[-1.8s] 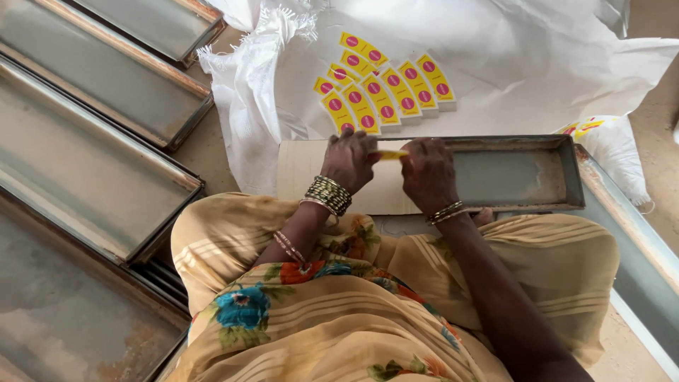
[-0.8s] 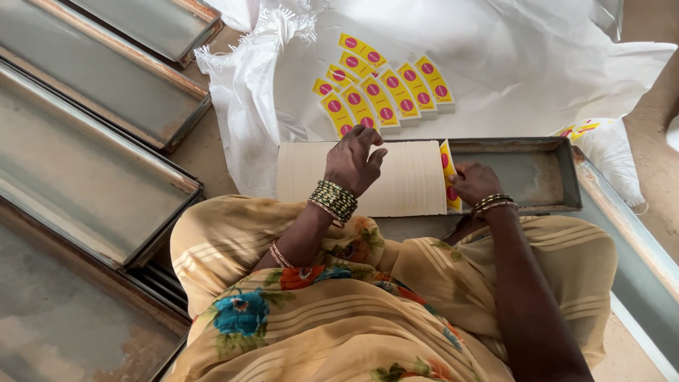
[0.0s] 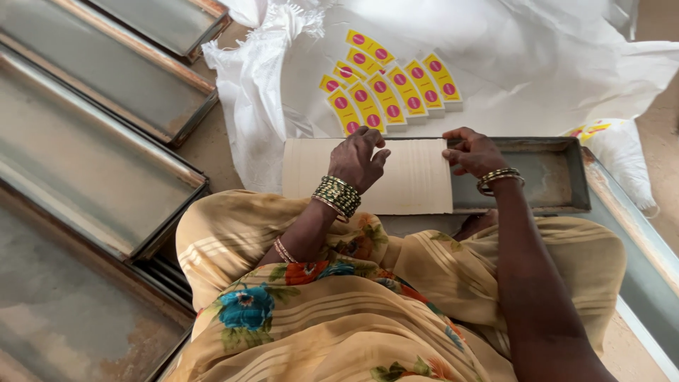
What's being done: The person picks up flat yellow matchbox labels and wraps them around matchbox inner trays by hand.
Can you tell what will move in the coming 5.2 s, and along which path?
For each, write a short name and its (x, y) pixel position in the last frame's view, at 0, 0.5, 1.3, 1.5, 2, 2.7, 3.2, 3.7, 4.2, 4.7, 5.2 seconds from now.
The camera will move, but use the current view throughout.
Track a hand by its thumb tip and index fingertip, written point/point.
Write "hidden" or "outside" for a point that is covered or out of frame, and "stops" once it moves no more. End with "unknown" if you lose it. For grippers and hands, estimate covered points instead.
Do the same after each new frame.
bunch of yellow labels with pink circles: hidden hidden hidden hidden (375, 85) (339, 72) (343, 112) (339, 125) (338, 119) (339, 121) (345, 117)
left hand: (387, 152)/(379, 145) (388, 155)/(379, 147) (381, 96)/(371, 83) (383, 92)/(374, 80) (390, 92)/(380, 91) (331, 52)/(328, 54) (346, 99)/(334, 93) (337, 113)/(320, 92) (342, 108)/(327, 80) (346, 81)/(337, 79) (359, 94)/(352, 80)
right hand: (444, 153)/(445, 138) (444, 152)/(444, 135) (392, 85)/(398, 64) (394, 90)/(401, 68) (398, 83)/(400, 66) (398, 82)/(398, 64) (396, 78)/(397, 59) (348, 95)/(345, 79) (348, 92)/(345, 75) (346, 94)/(344, 75) (344, 97)/(342, 75)

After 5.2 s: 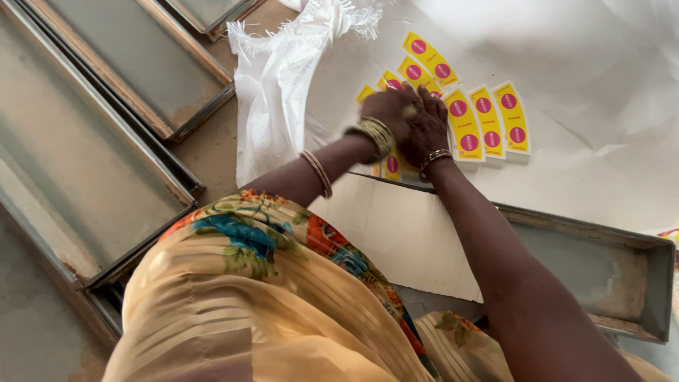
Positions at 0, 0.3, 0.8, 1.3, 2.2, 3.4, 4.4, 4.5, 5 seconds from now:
bunch of yellow labels with pink circles: (390, 143) (388, 100) (378, 155) (414, 215) (424, 208) (438, 199) (570, 207) (578, 222) (516, 226)
left hand: (413, 121)/(408, 101) (385, 76)/(379, 65) (365, 142)/(354, 139) (393, 214)/(399, 202) (408, 201)/(403, 192) (409, 196)/(411, 177) (450, 204)/(456, 178) (469, 222)/(475, 221) (503, 234)/(510, 234)
right hand: (395, 121)/(397, 93) (402, 118)/(400, 88) (405, 119)/(394, 113) (428, 229)/(432, 217) (439, 219)/(440, 206) (454, 213)/(466, 201) (596, 206)/(599, 209) (588, 213)/(597, 218) (512, 212)/(521, 209)

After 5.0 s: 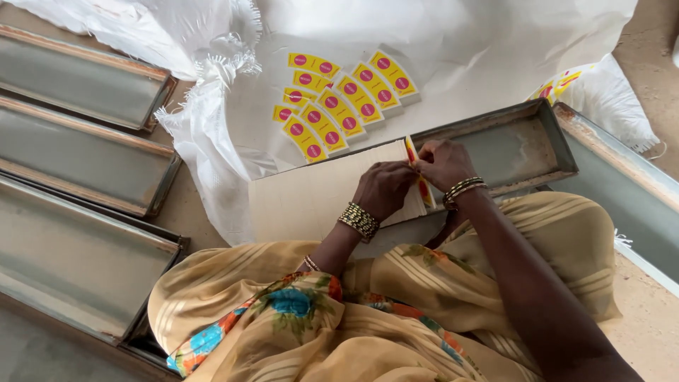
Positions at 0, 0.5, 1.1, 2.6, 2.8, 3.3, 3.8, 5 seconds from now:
bunch of yellow labels with pink circles: hidden hidden hidden (293, 110) (313, 116) (335, 99) (294, 180) (274, 164)
left hand: (409, 184)/(415, 181) (400, 166)/(388, 136) (406, 170)/(398, 138) (302, 113)/(283, 114) (316, 100)/(303, 101) (332, 81)/(327, 80) (262, 106)/(261, 137) (266, 150)/(279, 158)
right hand: (413, 164)/(421, 158) (408, 176)/(411, 173) (409, 189)/(413, 179) (312, 119)/(311, 96) (314, 120)/(311, 98) (316, 122)/(322, 108) (321, 95)/(314, 92) (463, 108)/(452, 105)

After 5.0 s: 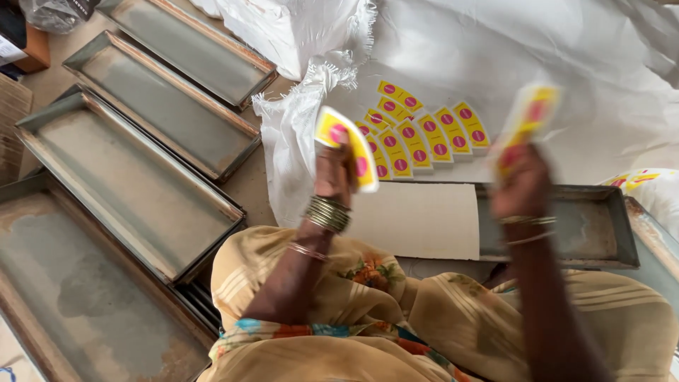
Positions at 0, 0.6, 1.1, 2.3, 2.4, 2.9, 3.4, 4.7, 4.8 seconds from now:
bunch of yellow labels with pink circles: (348, 149) (397, 169) (414, 179) (407, 194) (397, 201) (407, 196) (492, 211) (461, 219) hidden
left hand: (345, 136)/(352, 146) (375, 152)/(398, 159) (411, 184)/(403, 166) (386, 192)/(386, 169) (373, 206)/(380, 183) (405, 201)/(402, 180) (411, 201)/(406, 193) (441, 185)/(439, 163) (422, 171)/(417, 159)
right hand: (520, 146)/(511, 142) (405, 169)/(409, 158) (421, 186)/(426, 181) (427, 196)/(429, 190) (407, 205)/(411, 189) (406, 204)/(418, 194) (507, 206)/(513, 209) (459, 219)/(469, 211) (466, 207)/(482, 193)

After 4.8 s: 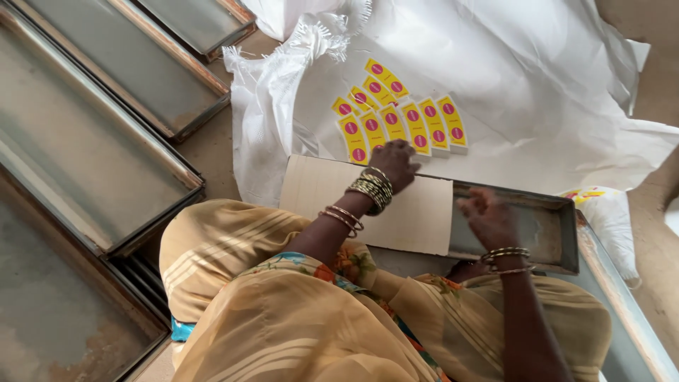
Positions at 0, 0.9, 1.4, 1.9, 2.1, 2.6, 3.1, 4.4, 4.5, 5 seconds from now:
bunch of yellow labels with pink circles: hidden (412, 132) (412, 133) (402, 138) (402, 138) (394, 139) (423, 167) (422, 163) (421, 163) (422, 156)
left hand: (418, 165)/(413, 152) (397, 161)/(394, 124) (398, 160)/(394, 123) (408, 136)/(398, 101) (407, 135)/(396, 105) (400, 125)/(388, 122) (431, 162)/(430, 143) (421, 159)/(419, 138) (421, 158)/(420, 137) (423, 152)/(421, 136)
right hand: (454, 208)/(469, 195) (406, 131)/(402, 105) (408, 129)/(405, 104) (407, 108)/(407, 99) (413, 113)/(418, 94) (411, 133)/(414, 102) (427, 122)/(422, 101) (438, 115)/(451, 101) (437, 111)/(446, 103) (431, 121)/(430, 117)

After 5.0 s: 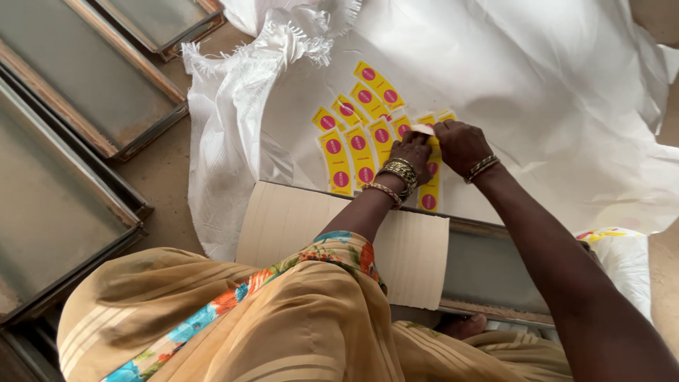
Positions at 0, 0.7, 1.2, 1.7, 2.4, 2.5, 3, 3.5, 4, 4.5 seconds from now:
bunch of yellow labels with pink circles: (429, 175) (444, 217) (427, 263) (404, 236) (398, 242) (400, 239) (416, 244) (486, 246) (462, 256) (464, 258)
left hand: (431, 171)/(429, 152) (426, 196)/(426, 186) (418, 244)/(417, 233) (378, 244)/(390, 220) (371, 233)/(382, 215) (371, 237)/(382, 220) (412, 245)/(415, 233) (396, 224)/(394, 216) (396, 231)/(391, 222) (391, 230)/(384, 224)
right hand: (442, 136)/(440, 131) (443, 228)/(443, 209) (416, 267)/(451, 231) (421, 249)/(419, 234) (421, 260)/(419, 251) (415, 257)/(420, 239) (413, 249)/(422, 236) (492, 258)/(495, 249) (459, 256)/(460, 248) (468, 233)/(469, 213)

